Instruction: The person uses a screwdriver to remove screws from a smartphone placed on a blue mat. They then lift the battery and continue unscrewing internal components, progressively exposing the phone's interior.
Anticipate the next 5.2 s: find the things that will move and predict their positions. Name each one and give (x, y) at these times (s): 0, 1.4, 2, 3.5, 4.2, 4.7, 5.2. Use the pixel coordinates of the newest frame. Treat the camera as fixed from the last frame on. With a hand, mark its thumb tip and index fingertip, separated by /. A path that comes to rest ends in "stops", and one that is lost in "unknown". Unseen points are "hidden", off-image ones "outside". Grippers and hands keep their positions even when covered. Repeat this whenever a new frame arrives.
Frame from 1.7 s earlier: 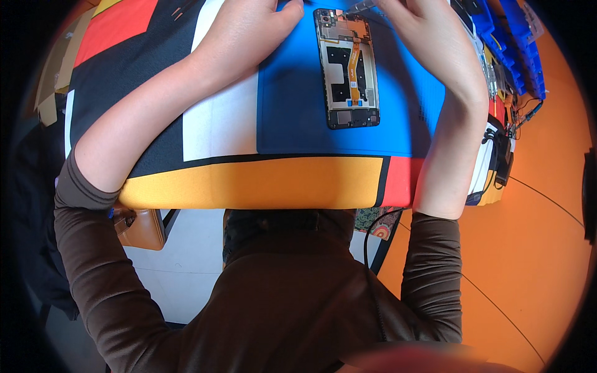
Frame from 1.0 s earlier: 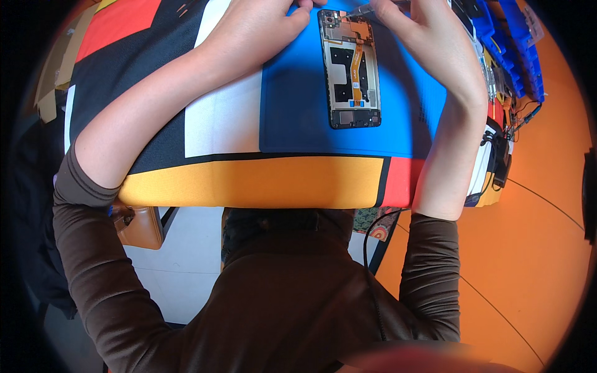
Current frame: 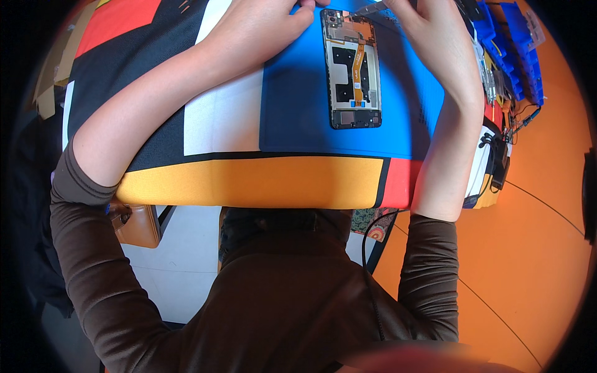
silver precision screwdriver: (375, 7) (375, 10) (380, 11) (411, 2) (381, 26) (374, 26) (366, 16)
left hand: (312, 5)/(315, 3) (314, 8)/(317, 6) (314, 8)/(316, 7) (322, 38)/(332, 11) (316, 33)/(327, 30) stops
right hand: outside outside outside outside (394, 15)/(396, 24) (387, 18)/(383, 19) outside/(401, 20)

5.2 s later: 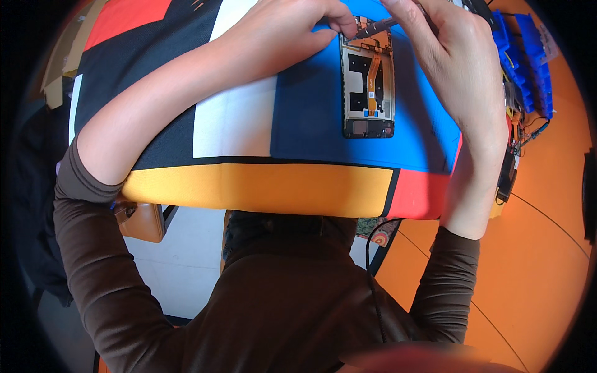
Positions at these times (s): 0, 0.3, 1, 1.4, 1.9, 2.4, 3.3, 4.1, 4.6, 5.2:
silver precision screwdriver: (384, 24) (370, 24) (380, 31) (384, 33) (377, 36) (377, 37) (381, 37) (380, 40) (383, 42) (377, 41)
right hand: (387, 1)/(419, 30) outside/(411, 23) (390, 18)/(414, 30) (405, 29)/(419, 27) (396, 39)/(414, 32) (389, 35)/(401, 31) (402, 46)/(406, 35) (397, 43)/(401, 32) (399, 54)/(399, 41) (392, 49)/(396, 40)

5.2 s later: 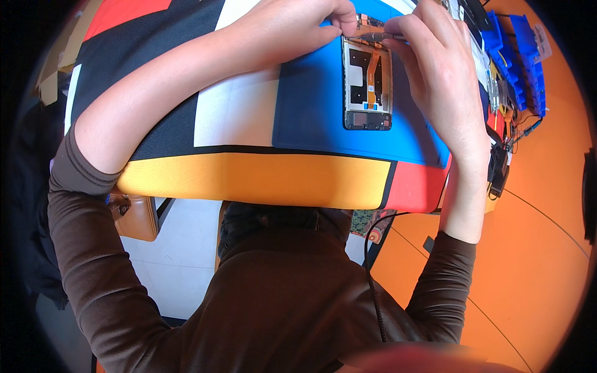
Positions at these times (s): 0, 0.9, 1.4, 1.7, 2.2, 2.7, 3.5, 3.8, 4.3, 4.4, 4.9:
silver precision screwdriver: (381, 36) (437, 39) (403, 50) (406, 46) (404, 35) (474, 59) (461, 43) (463, 40) (436, 60) (427, 56) (420, 83)
left hand: (337, 29)/(341, 28) (350, 32)/(342, 28) (346, 30)/(336, 23) (345, 27)/(342, 25) (342, 41)/(343, 34) (338, 20)/(331, 15) outside outside (331, 19)/(333, 14) (331, 21)/(330, 15) (339, 79)/(339, 73)
right hand: (395, 44)/(399, 36) (445, 50)/(444, 46) (409, 57)/(414, 57) (410, 53)/(416, 49) (416, 39)/(422, 39) (477, 62)/(466, 62) (466, 47)/(453, 43) (468, 45)/(458, 42) (453, 46)/(432, 46) (447, 51)/(426, 48) (441, 65)/(425, 68)

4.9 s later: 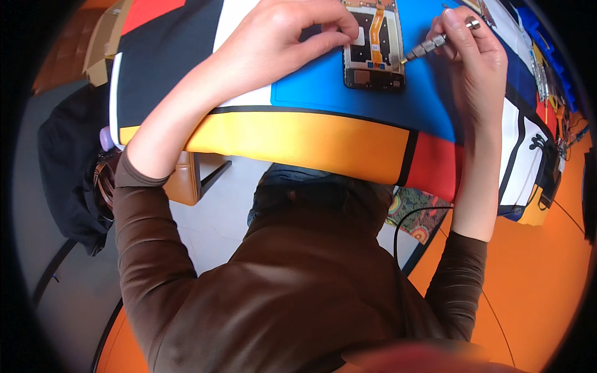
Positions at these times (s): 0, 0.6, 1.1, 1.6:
silver precision screwdriver: (435, 43) (424, 21) (485, 30) (409, 59)
left hand: (339, 43)/(341, 38) (327, 56)/(342, 44) (324, 82)/(344, 62) (329, 85)/(349, 61)
right hand: (452, 20)/(437, 26) (458, 26)/(434, 17) (527, 45)/(492, 23) (424, 50)/(416, 43)

